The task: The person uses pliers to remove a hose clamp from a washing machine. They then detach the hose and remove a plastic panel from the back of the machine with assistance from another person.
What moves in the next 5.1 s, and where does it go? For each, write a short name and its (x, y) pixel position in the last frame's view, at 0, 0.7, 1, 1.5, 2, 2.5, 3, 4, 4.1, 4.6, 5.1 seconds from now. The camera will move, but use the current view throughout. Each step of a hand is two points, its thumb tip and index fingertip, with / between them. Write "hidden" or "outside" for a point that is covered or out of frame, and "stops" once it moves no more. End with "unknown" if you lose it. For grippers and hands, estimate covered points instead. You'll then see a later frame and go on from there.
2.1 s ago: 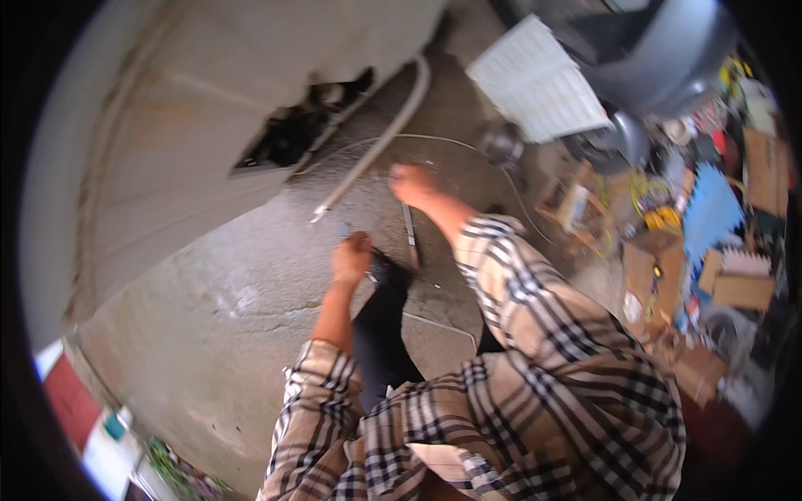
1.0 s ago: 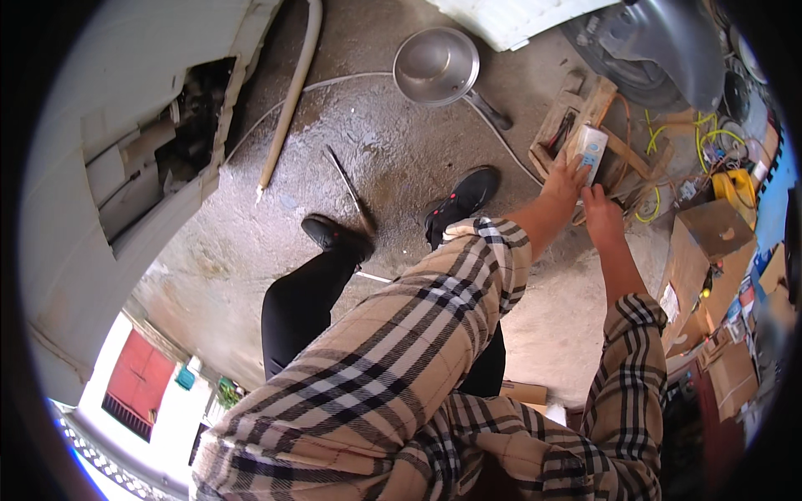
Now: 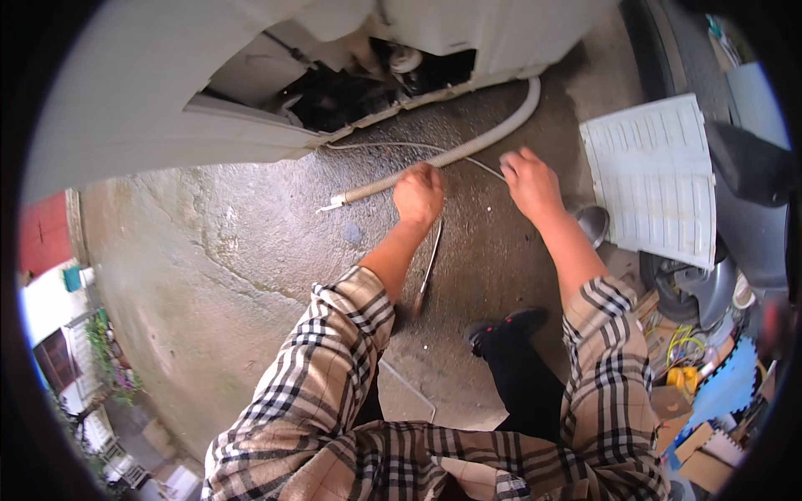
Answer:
round whitish plastic valve cap: (405, 59) (426, 60) (426, 39) (445, 37) (442, 51) (440, 53) (438, 54) (429, 65) (429, 66) (421, 73) (420, 72)
left hand: (435, 171)/(430, 173) (393, 90)/(398, 84) (375, 81)/(382, 72) (370, 78)/(374, 67) (371, 75)/(378, 67) (409, 97)/(397, 81) (414, 100)/(402, 85) (417, 105)/(391, 86) (415, 105)/(388, 86) (408, 102)/(383, 87) (409, 110)/(370, 84)
right hand: (507, 166)/(508, 165) (411, 57)/(438, 49) (420, 44)/(438, 50) (426, 33)/(447, 37) (421, 44)/(436, 51) (421, 44)/(436, 52) (423, 45)/(433, 53) (415, 59)/(424, 71) (416, 60)/(425, 73) (408, 70)/(414, 83) (407, 61)/(408, 76)

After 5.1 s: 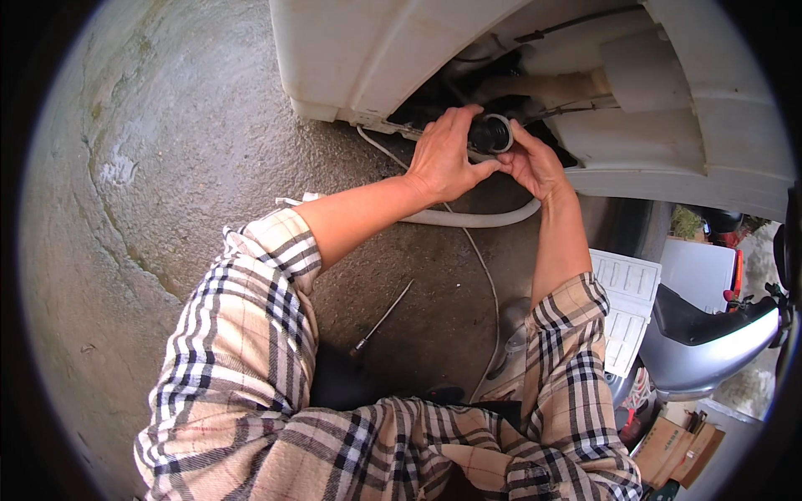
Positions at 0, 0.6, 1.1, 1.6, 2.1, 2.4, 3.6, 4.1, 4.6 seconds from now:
round whitish plastic valve cap: (497, 133) (512, 135) (506, 137) (501, 133) (498, 147) (510, 154) (553, 134) (541, 127) (534, 125)
black rubber bellows seal: (484, 133) (502, 137) (495, 137) (491, 134) (486, 148) (500, 169) hidden hidden hidden
left hand: (490, 160)/(477, 111) (501, 150)/(505, 110) (487, 158)/(478, 121) (475, 122)/(472, 118) (462, 146)/(455, 139) (478, 164)/(480, 144) (593, 160)/(587, 150) (579, 156)/(576, 143) (579, 156)/(574, 136)
right hand: (513, 120)/(498, 130) (518, 120)/(506, 133) (527, 123)/(506, 132) (515, 113)/(502, 137) (502, 132)/(507, 163) (510, 151)/(525, 170) (548, 144)/(559, 153) (538, 135)/(565, 135) (536, 129)/(558, 120)

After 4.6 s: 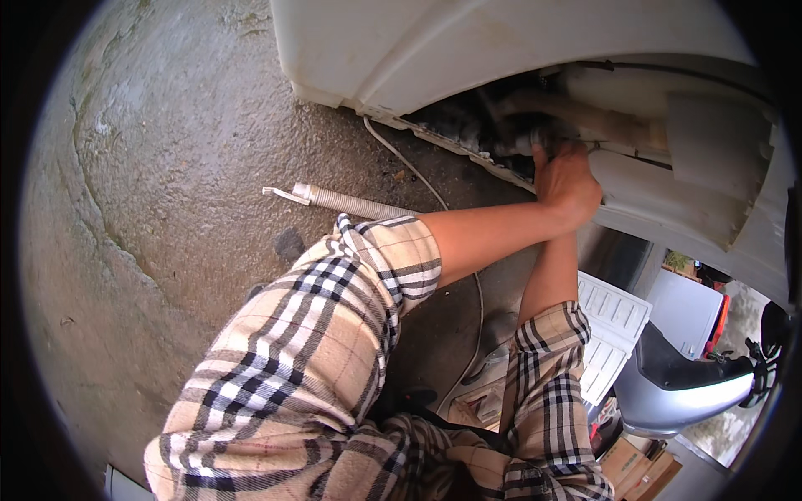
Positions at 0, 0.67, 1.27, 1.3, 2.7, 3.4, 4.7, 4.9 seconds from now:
left hand: (582, 179)/(580, 157) (513, 153)/(513, 124) (535, 148)/(540, 124) (533, 147)/(537, 122) (528, 156)/(527, 118) (513, 157)/(511, 120) (542, 139)/(529, 116) (536, 146)/(533, 120)
right hand: (543, 145)/(566, 139) (532, 145)/(549, 136) (529, 141)/(544, 137) (527, 140)/(541, 134) (521, 132)/(556, 145) (523, 139)/(546, 136) (510, 386)/(517, 371) (504, 395)/(512, 380)

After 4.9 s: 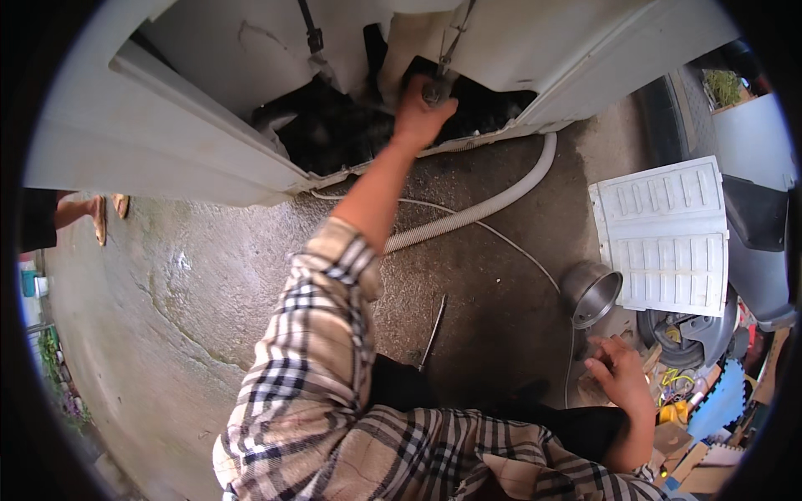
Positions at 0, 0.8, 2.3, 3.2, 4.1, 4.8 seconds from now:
white ribbed plastic panel: (662, 237) (662, 237) (662, 237) (662, 237) (683, 229) (663, 229)
round whitish plastic valve cap: (435, 91) (430, 93) (431, 95) (428, 91) (404, 91) (428, 109)
left hand: (451, 100)/(431, 82) (450, 87)/(417, 85) (446, 95)/(418, 90) (447, 101)/(426, 85) (432, 95)/(412, 86) (419, 215)/(410, 198)
right hand: (589, 365)/(594, 342) (579, 361)/(581, 334) (577, 363)/(577, 336) (578, 359)/(579, 333) (691, 249)/(699, 238) (715, 229)/(721, 217)

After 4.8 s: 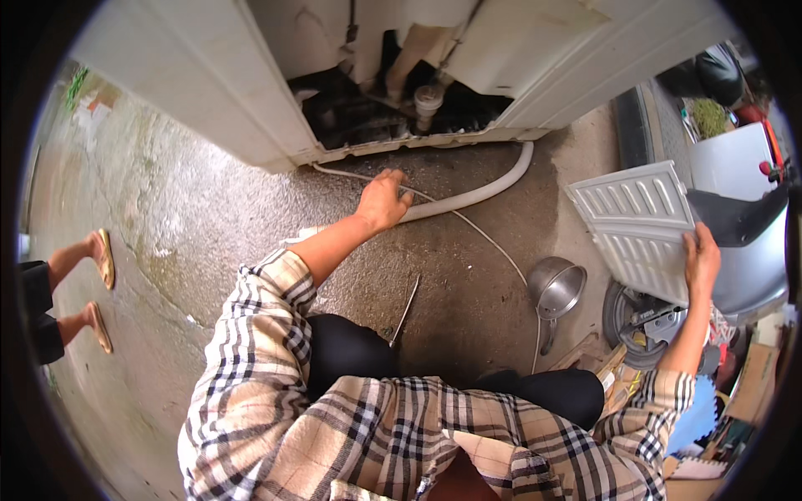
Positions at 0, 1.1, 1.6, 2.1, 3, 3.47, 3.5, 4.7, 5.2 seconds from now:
white ribbed plastic panel: (639, 229) (457, 96) (450, 98) (438, 92) (443, 91) (387, 87) (390, 86) (366, 84) (376, 92)
left hand: (408, 194)/(401, 178) (382, 148)/(385, 145) (378, 151)/(385, 151) (371, 152)/(381, 151) (571, 65)/(534, 37) (554, 39)/(510, 16) (558, 39)/(513, 15) (513, 3)/outside outside/(437, 1)
right hand: (689, 235)/(696, 225) (506, 37)/(509, 25) (484, 34)/(482, 18) (457, 36)/(455, 18) (358, 23)/(357, 3) (461, 125)/(451, 138) (468, 128)/(454, 141) (461, 113)/(433, 127) (472, 140)/(443, 139)

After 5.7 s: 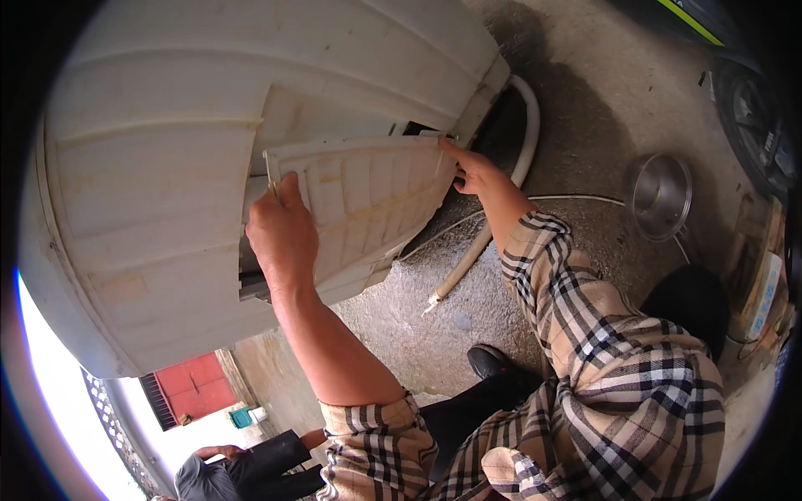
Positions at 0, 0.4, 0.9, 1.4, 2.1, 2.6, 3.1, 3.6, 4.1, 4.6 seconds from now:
white ribbed plastic panel: (355, 213) (358, 213) (358, 211) (364, 208) (365, 205) (373, 199) (375, 196) (375, 204) (377, 197) (344, 189)
left hand: (288, 176)/(287, 203) (291, 173)/(288, 200) (294, 172)/(291, 199) (314, 158)/(308, 190) (322, 134)/(314, 163) (319, 121)/(311, 142) (322, 123)/(315, 138) (319, 137)/(311, 159) (320, 137)/(309, 157) (373, 198)/(357, 163)
right hand: (439, 138)/(444, 153) (439, 141)/(448, 160) (440, 134)/(446, 153) (446, 135)/(449, 147) (450, 140)/(460, 143) (459, 155)/(466, 157) (462, 155)/(473, 157) (451, 132)/(461, 134) (449, 149)/(461, 143) (465, 190)/(475, 184)

